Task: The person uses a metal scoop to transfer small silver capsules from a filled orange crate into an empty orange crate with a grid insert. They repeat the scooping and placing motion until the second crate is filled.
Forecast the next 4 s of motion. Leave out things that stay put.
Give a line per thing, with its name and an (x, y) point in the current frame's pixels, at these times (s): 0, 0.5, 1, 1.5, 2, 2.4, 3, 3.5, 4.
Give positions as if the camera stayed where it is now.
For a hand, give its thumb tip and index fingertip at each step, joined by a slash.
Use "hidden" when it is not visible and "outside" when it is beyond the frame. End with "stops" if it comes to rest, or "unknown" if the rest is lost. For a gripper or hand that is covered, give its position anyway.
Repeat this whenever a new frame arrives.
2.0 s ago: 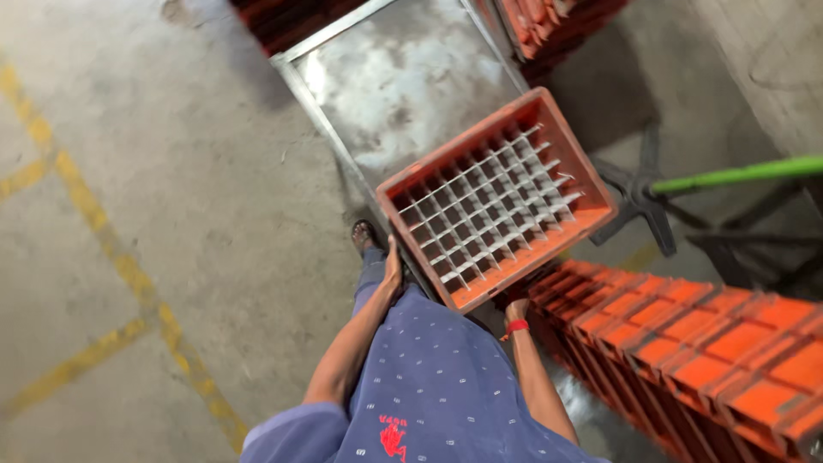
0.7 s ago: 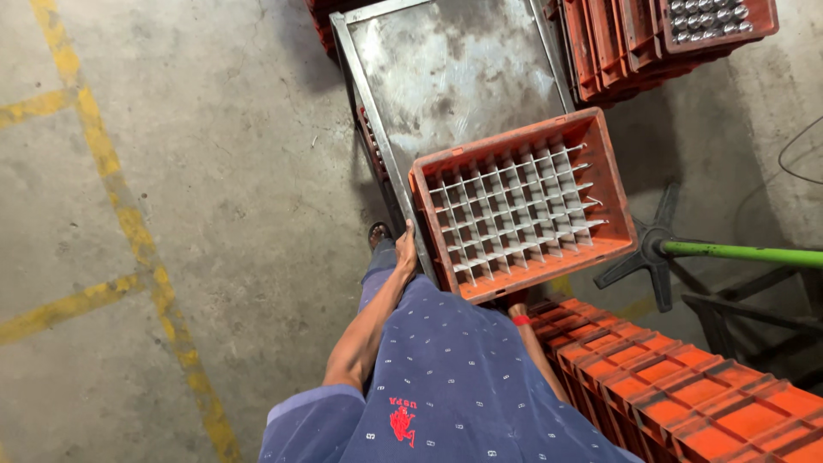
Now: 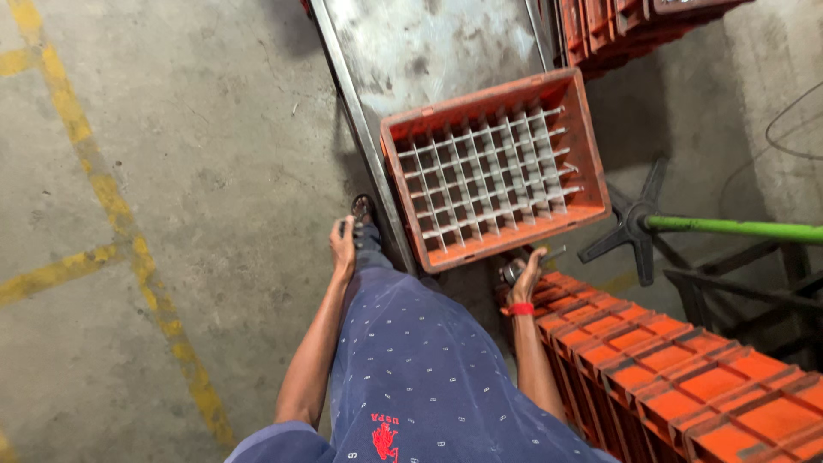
orange crate with white grid insert: (495, 170) (506, 182) (507, 209) (503, 218) (500, 208) (499, 204) (503, 218) (486, 205) (486, 205)
metal pin tool with long handle: (517, 269) (513, 262) (525, 278) (524, 285) (514, 279) (512, 276) (530, 294) outside outside
small black ring: (342, 229) hidden hidden hidden (318, 103) (276, 120) (220, 97) outside hidden
left hand: (353, 196)/(356, 203) (438, 138)/(421, 97) (345, 52)/(372, 87) (345, 67)/(361, 100) (346, 83)/(327, 82) (299, 100)/(288, 105) (240, 72)/(227, 84) outside outside
right hand: (554, 225)/(523, 244) (498, 234)/(510, 237) (508, 250)/(519, 258) (510, 253)/(515, 270) (504, 252)/(511, 263) (502, 253)/(506, 265) (547, 275)/(557, 291) outside outside

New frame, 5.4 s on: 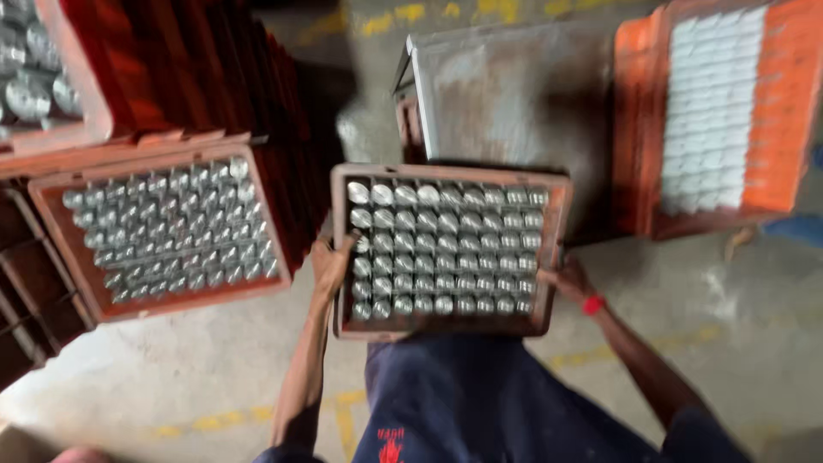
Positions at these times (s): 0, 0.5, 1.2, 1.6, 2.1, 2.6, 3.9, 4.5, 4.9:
orange crate with white grid insert: (720, 116) (720, 116) (720, 116) (720, 116) (720, 116) (677, 104) (702, 123) (730, 124) (730, 124)
brownish crate of metal cylinders: (447, 251) (512, 177) (535, 150) (535, 153) (551, 161) stops
metal pin tool with long handle: (562, 257) (566, 280) (536, 258) (523, 241) (759, 173) (774, 91) (767, 101) (782, 100) (727, 173)
small black ring: hidden hidden hidden hidden hidden (506, 230) (525, 227) (520, 222) hidden
left hand: (357, 234)/(343, 233) (505, 81)/(464, 78) (573, 33)/outside (420, 229)/(400, 216) (440, 231)/(416, 224) (514, 207)/(491, 201) (544, 215)/(506, 200) (537, 199)/(513, 196) (550, 204)/(546, 186)
right hand: (528, 265)/(529, 259) (525, 269)/(527, 266) (504, 235)/(500, 242) (504, 235)/(493, 251) (744, 139)/(711, 132) (736, 101)/(757, 42) (747, 93)/(756, 52) (776, 81)/(782, 54) (730, 153)/(699, 153)

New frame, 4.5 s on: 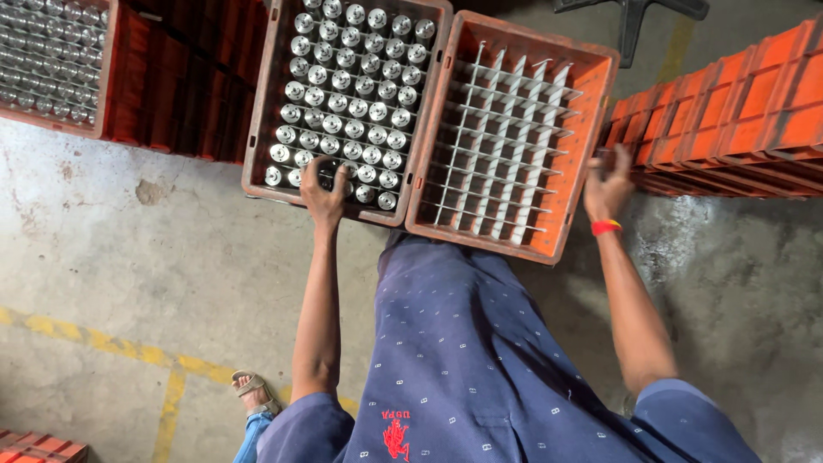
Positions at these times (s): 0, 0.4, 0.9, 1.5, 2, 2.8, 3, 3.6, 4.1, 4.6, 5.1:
metal pin tool with long handle: (604, 165) (553, 224) (482, 238) (478, 219) (496, 220) (521, 217) (511, 223) (492, 221) (503, 219) (529, 208) (512, 216)
silver metal cylinder: (387, 201) (387, 201) (397, 207) (405, 197) (452, 220) (433, 212) stops
silver metal cylinder: (388, 179) (388, 179) (388, 179) (388, 179) (388, 179) (388, 179) (388, 179) (388, 174) (465, 230) (452, 221) (452, 215)
left hand: (347, 153)/(331, 145) (383, 185)/(383, 165) (405, 210)/(412, 210) (431, 221)/(423, 210) (458, 239)/(454, 220) (422, 234)/(435, 215) (374, 208)/(376, 181) (420, 187)/(404, 190) (466, 243)/(462, 225) (432, 238)/(448, 215) (387, 180)/(380, 154)
right hand: (592, 137)/(614, 125) (556, 203)/(536, 197) (464, 245)/(462, 225) (447, 234)/(464, 202) (469, 242)/(479, 203) (495, 233)/(503, 210) (488, 237)/(497, 214) (472, 239)/(478, 213) (480, 239)/(486, 209) (507, 219)/(513, 200) (491, 226)/(499, 206)

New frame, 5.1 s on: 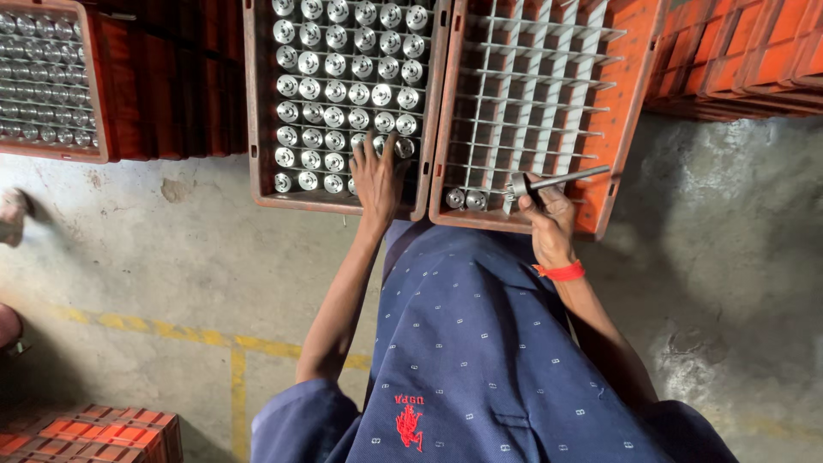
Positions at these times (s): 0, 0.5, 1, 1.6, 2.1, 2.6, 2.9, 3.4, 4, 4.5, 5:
metal pin tool with long handle: (543, 184) (524, 190) (528, 200) (575, 175) (548, 185) (529, 187) (530, 183) (575, 177) (570, 193) (553, 194) (527, 178)
silver metal cylinder: (403, 148) (403, 150) (491, 221) (494, 203) stops
silver metal cylinder: (406, 123) (406, 123) (406, 123) (406, 123) (406, 123) (413, 155) (485, 207) (511, 208) (518, 203) stops
silver metal cylinder: (408, 98) (408, 98) (408, 98) (408, 98) (408, 98) (408, 98) (408, 98) (408, 98) (408, 98) (393, 107) (478, 202)
left hand: (402, 160)/(390, 133) (429, 152)/(418, 157) (500, 236)/(497, 217) (481, 214)/(505, 194) (413, 127)/(400, 97) (444, 155)/(437, 155) (482, 217)/(476, 201) (519, 223)/(504, 191) (413, 149)/(419, 127) (407, 119)/(386, 90) (485, 206)/(475, 195)
right hand: (519, 198)/(527, 173) (504, 207)/(507, 182) (512, 228)/(510, 192) (551, 187)/(556, 164) (523, 198)/(529, 173) (509, 203)/(513, 178) (508, 208)/(510, 178) (552, 191)/(552, 166) (546, 200)/(550, 178) (525, 200)/(532, 178) (506, 200)/(509, 172)

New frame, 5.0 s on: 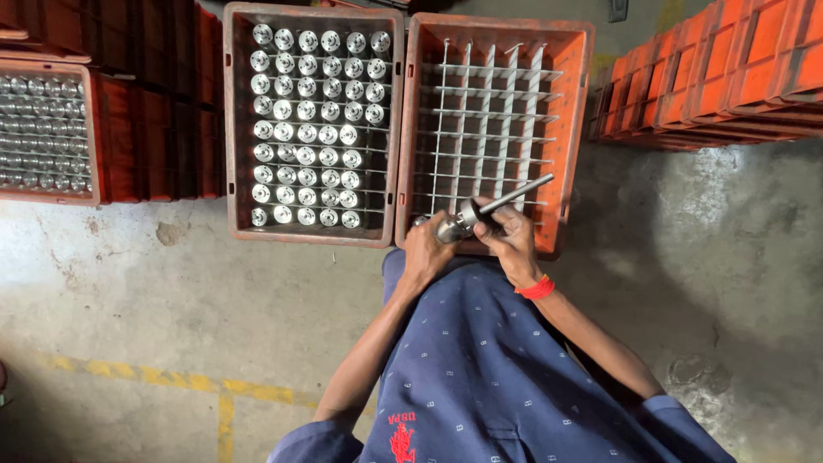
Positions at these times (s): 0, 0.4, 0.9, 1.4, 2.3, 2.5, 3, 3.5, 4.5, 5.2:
metal pin tool with long handle: (491, 206) (510, 216) (560, 213) (533, 216) (490, 220) (495, 226) (587, 203) (556, 222) (490, 207) (544, 200)
silver metal cylinder: (449, 230) (476, 239) (501, 233) (508, 231) stops
silver metal cylinder: (374, 113) (374, 113) (374, 113) (374, 113) (454, 239) (464, 246) (524, 237) hidden hidden (527, 233)
silver metal cylinder: (374, 91) (374, 91) (374, 91) (374, 91) (374, 91) (374, 91) (374, 91) (374, 91) (453, 227) (422, 206)
left hand: (458, 235)/(448, 225) (486, 252)/(477, 227) (471, 248)/(491, 227) (388, 118)/(366, 92) (465, 253)/(459, 232) (473, 262)/(470, 243) (507, 254)/(525, 235) (384, 112)/(364, 82) (455, 239)/(450, 222) (412, 229)/(422, 199)
right hand: (473, 227)/(475, 201) (497, 231)/(494, 205) (539, 222)/(544, 201) (511, 222)/(517, 200) (472, 243)/(473, 212) (479, 249)/(477, 218) (563, 207)/(568, 184) (530, 226)/(537, 205) (472, 229)/(474, 198) (520, 210)/(522, 185)

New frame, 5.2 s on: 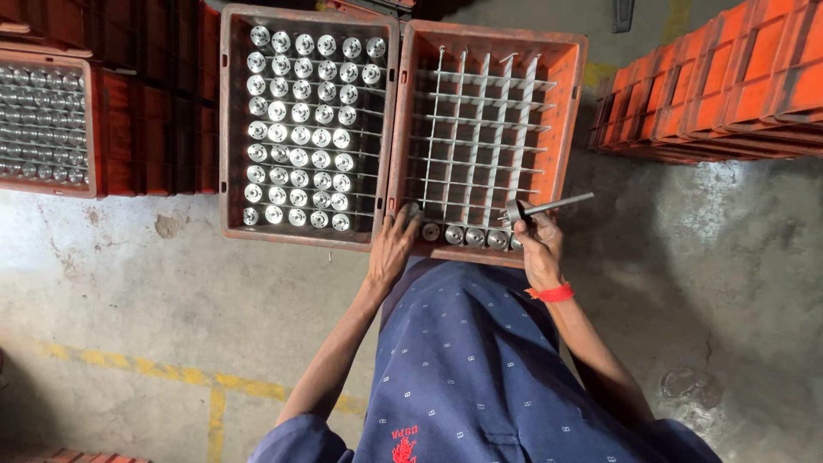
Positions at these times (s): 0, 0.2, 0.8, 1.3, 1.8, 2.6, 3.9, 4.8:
metal pin tool with long handle: (535, 210) (529, 218) (517, 234) (496, 218) (494, 227) (540, 215) (504, 203) (519, 212)
silver metal cylinder: (372, 73) (372, 73) (376, 75) (390, 166) (462, 248) (437, 212) stops
silver metal cylinder: (375, 46) (375, 46) (375, 46) (375, 46) (375, 46) (375, 46) (410, 174) (450, 232)
left hand: (404, 233)/(415, 203) (397, 223)/(407, 199) (395, 80)/(378, 49) (423, 172)/(415, 173) (473, 259)/(465, 238) (425, 232)/(439, 206) (447, 179)/(433, 182) (457, 249)/(447, 217)
right hand: (511, 219)/(514, 194) (507, 226)/(512, 203) (491, 236)/(503, 212) (473, 230)/(479, 204) (482, 252)/(479, 220) (518, 225)/(523, 198) (485, 221)/(489, 195) (497, 223)/(500, 201)

